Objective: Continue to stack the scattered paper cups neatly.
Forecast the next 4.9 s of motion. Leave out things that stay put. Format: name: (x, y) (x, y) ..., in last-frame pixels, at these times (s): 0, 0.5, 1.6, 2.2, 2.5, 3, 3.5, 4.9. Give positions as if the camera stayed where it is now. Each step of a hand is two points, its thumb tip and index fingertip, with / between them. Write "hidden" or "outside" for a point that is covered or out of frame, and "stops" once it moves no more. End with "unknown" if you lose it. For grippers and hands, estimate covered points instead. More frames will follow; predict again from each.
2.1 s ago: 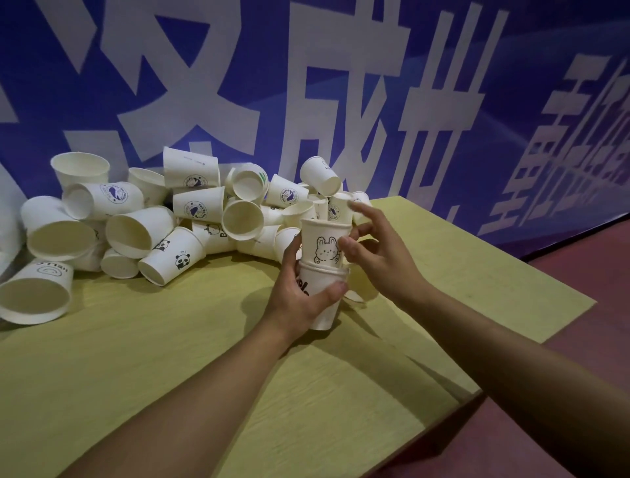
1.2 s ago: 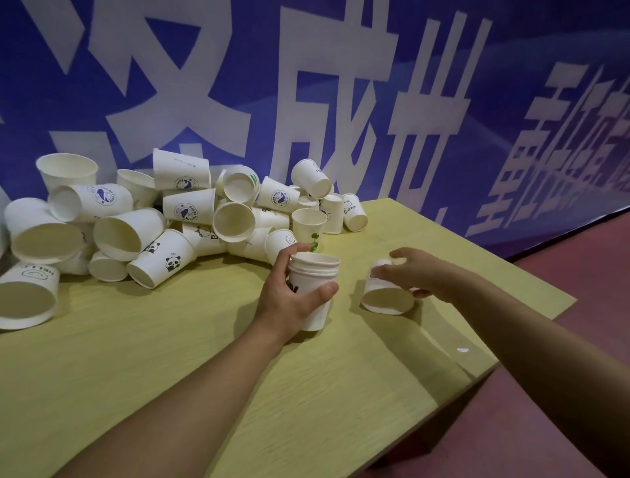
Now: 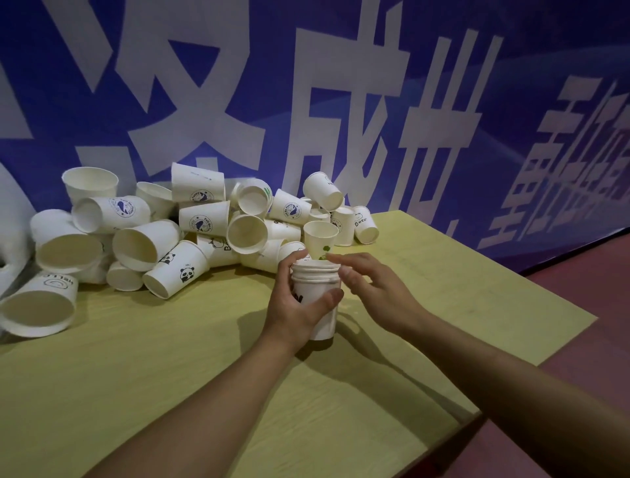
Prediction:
stack of white paper cups with black lettering: (316, 299) (315, 298) (315, 295) (316, 292) (317, 292) (329, 304) (329, 312) (320, 300)
paper cup with green print: (321, 239) (321, 239) (314, 258) hidden hidden hidden hidden hidden
paper cup with Bear print: (364, 225) (364, 225) (364, 225) (363, 223) (363, 221) (358, 232) (329, 249) hidden
left hand: (345, 293)/(310, 251) (340, 291)/(309, 251) (340, 291)/(296, 242) (341, 287)/(308, 247) (343, 289)/(310, 245) (354, 300)/(324, 245) (355, 307)/(299, 239) (343, 293)/(311, 247)
right hand: (339, 264)/(326, 251) (314, 249)/(338, 223) (339, 256)/(326, 246) (365, 224)/(374, 215) (359, 226)/(369, 217) (369, 244)/(386, 228) (338, 266)/(345, 216) (351, 227)/(361, 223)

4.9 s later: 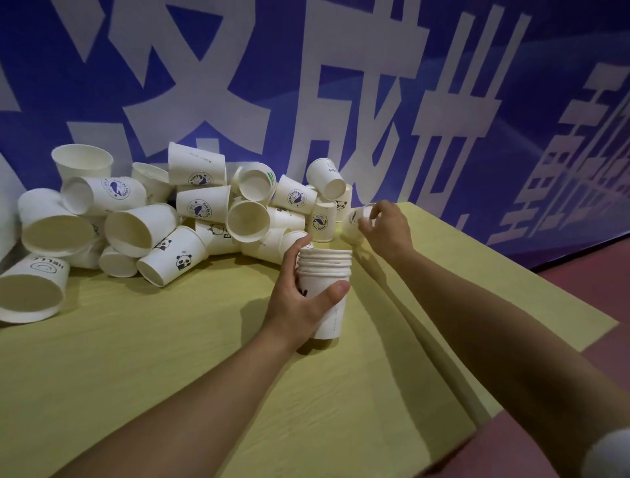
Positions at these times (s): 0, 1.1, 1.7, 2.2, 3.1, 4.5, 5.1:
stack of white paper cups with black lettering: (324, 294) (318, 289) (313, 283) (320, 288) stops
white paper cup with small logo: (357, 224) (318, 246) hidden hidden hidden hidden hidden
white paper cup with faint text: (326, 178) (326, 178) (324, 175) (322, 186) (321, 223) hidden hidden
paper cup with blue whale logo: (322, 221) (322, 221) (322, 221) (322, 221) hidden (338, 207) (321, 222)
left hand: (349, 287)/(316, 237) (345, 282)/(303, 232) (337, 275)/(298, 233) (345, 282)/(302, 226) (351, 285)/(299, 227) (347, 286)/(309, 232) (350, 286)/(306, 229)
right hand: (359, 217)/(369, 213) (350, 229)/(334, 231) (319, 182)/(333, 170) (334, 195)/(349, 182) (337, 233)/(338, 205) (352, 204)/(364, 194) (335, 222)/(343, 194)

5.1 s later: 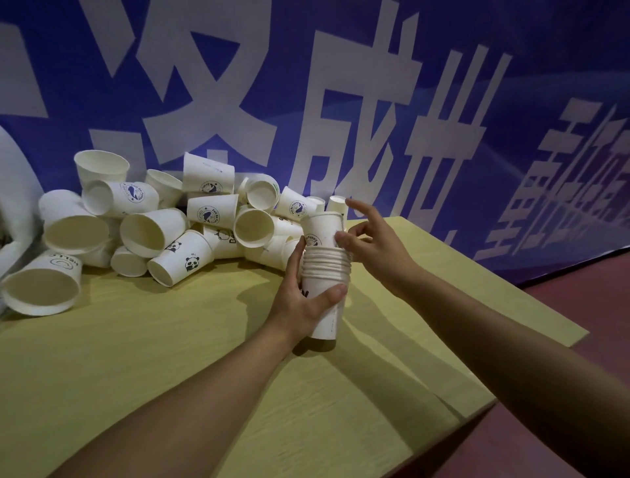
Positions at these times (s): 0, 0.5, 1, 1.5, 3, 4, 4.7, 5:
stack of white paper cups with black lettering: (324, 293) (318, 287) (308, 278) (312, 280) (327, 287) (339, 302) (322, 288) (298, 270)
paper cup with blue whale logo: (322, 231) (318, 245) hidden hidden hidden hidden hidden hidden
paper cup with panda print: (338, 206) (338, 206) (337, 213) (345, 207) (348, 234) hidden hidden hidden
white paper cup with small print: hidden hidden hidden hidden hidden (376, 244) (328, 240) hidden
left hand: (349, 289)/(310, 236) (341, 282)/(303, 238) (328, 272)/(285, 237) (331, 276)/(291, 237) (349, 292)/(308, 234) (352, 302)/(332, 248) (339, 287)/(302, 234) (315, 262)/(268, 228)
right hand: (336, 231)/(343, 206) (347, 236)/(336, 228) (343, 217)/(343, 193) (351, 207)/(355, 202) (363, 238)/(351, 234) (385, 240)/(397, 221) (355, 245)/(341, 237) (318, 228)/(322, 206)

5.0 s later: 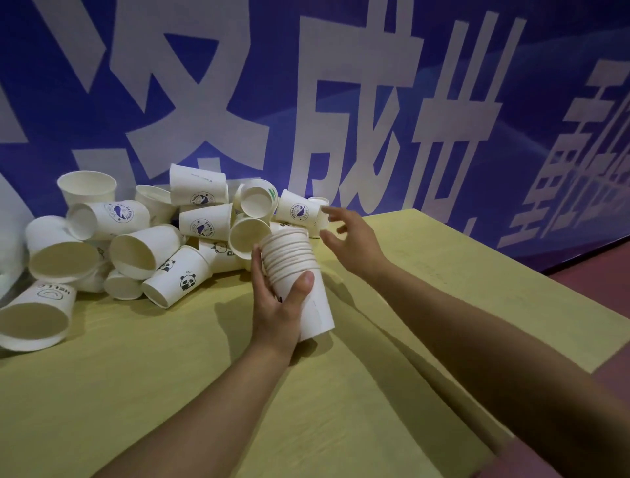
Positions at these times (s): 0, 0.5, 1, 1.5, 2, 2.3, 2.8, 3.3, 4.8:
stack of white paper cups with black lettering: (297, 284) (302, 283) (329, 307) (334, 314) (332, 308) (322, 304) (318, 294) (319, 292) (330, 307)
paper cup with blue whale logo: (297, 210) (301, 199) (352, 225) (343, 236) (342, 242) (325, 247) hidden hidden hidden
paper cup with blue whale logo: (319, 217) (319, 217) (319, 217) (319, 217) (319, 217) (319, 217) (319, 217) (317, 216) (333, 247)
left hand: (314, 275)/(262, 239) (305, 265)/(272, 239) (338, 290)/(317, 249) (342, 297)/(332, 257) (338, 294)/(325, 254) (327, 286)/(305, 246) (332, 287)/(288, 238) (331, 285)/(291, 240) (338, 295)/(310, 245)
right hand: (320, 232)/(323, 207) (302, 218)/(316, 186) (360, 240)/(367, 229) (373, 227)/(356, 235) (360, 241)/(357, 240) (342, 251)/(344, 251) (331, 229)/(331, 209) (321, 220)/(325, 206) (353, 244)/(350, 236)

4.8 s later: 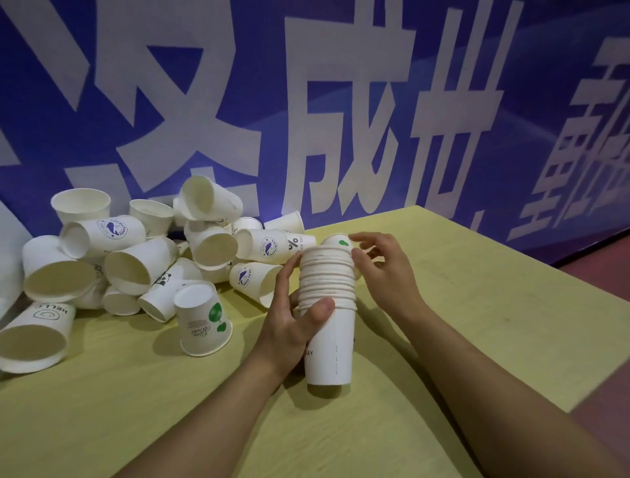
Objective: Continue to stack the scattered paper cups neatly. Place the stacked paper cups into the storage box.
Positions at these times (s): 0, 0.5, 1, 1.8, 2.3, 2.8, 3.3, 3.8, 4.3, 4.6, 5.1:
stack of white paper cups with black lettering: (328, 315) (328, 317) (334, 324) (336, 328) outside hidden hidden outside outside outside outside
paper cup with green print: (338, 243) (358, 253) (331, 233) (322, 250) hidden hidden hidden hidden hidden hidden hidden
left hand: (334, 303)/(305, 252) (332, 306)/(303, 253) (342, 310)/(320, 255) (356, 324)/(291, 236) (130, 438)/(60, 292) outside outside outside outside outside outside
right hand: (351, 247)/(347, 239) (352, 264)/(365, 255) (349, 236)/(368, 209) (350, 246)/(341, 243) (172, 294)/(164, 292) outside outside outside outside outside outside

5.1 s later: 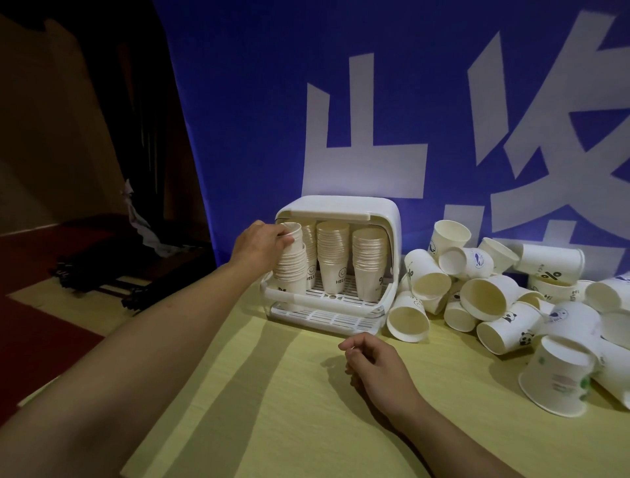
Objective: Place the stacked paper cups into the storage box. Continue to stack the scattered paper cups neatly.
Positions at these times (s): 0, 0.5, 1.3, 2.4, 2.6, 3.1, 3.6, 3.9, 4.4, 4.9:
paper cup with green circles: (558, 376) (558, 376) (558, 376) (558, 376) (558, 376) (558, 376) (558, 376) (558, 376) (552, 384) (487, 370)
short stack of white paper cups: (289, 237) (290, 224) (365, 340) (358, 342) (360, 344) (419, 325) (508, 436) (466, 421) (474, 429) (474, 447)
left hand: (289, 232)/(288, 229) (285, 227)/(280, 225) (353, 317)/(354, 310) (304, 273)/(279, 245) (308, 277)/(278, 242) (373, 292)/(377, 290) (517, 473)/(485, 352) (489, 454)/(461, 344) (498, 453)/(469, 349) (512, 464)/(468, 349)
right hand: (349, 349)/(338, 351) (350, 349)/(339, 348) (354, 339)/(383, 302) (351, 341)/(374, 304) (352, 342)/(376, 306) (411, 316)/(448, 281) (523, 448)/(524, 372) (556, 376)/(548, 343) (552, 373)/(577, 382) (520, 380)/(531, 367)

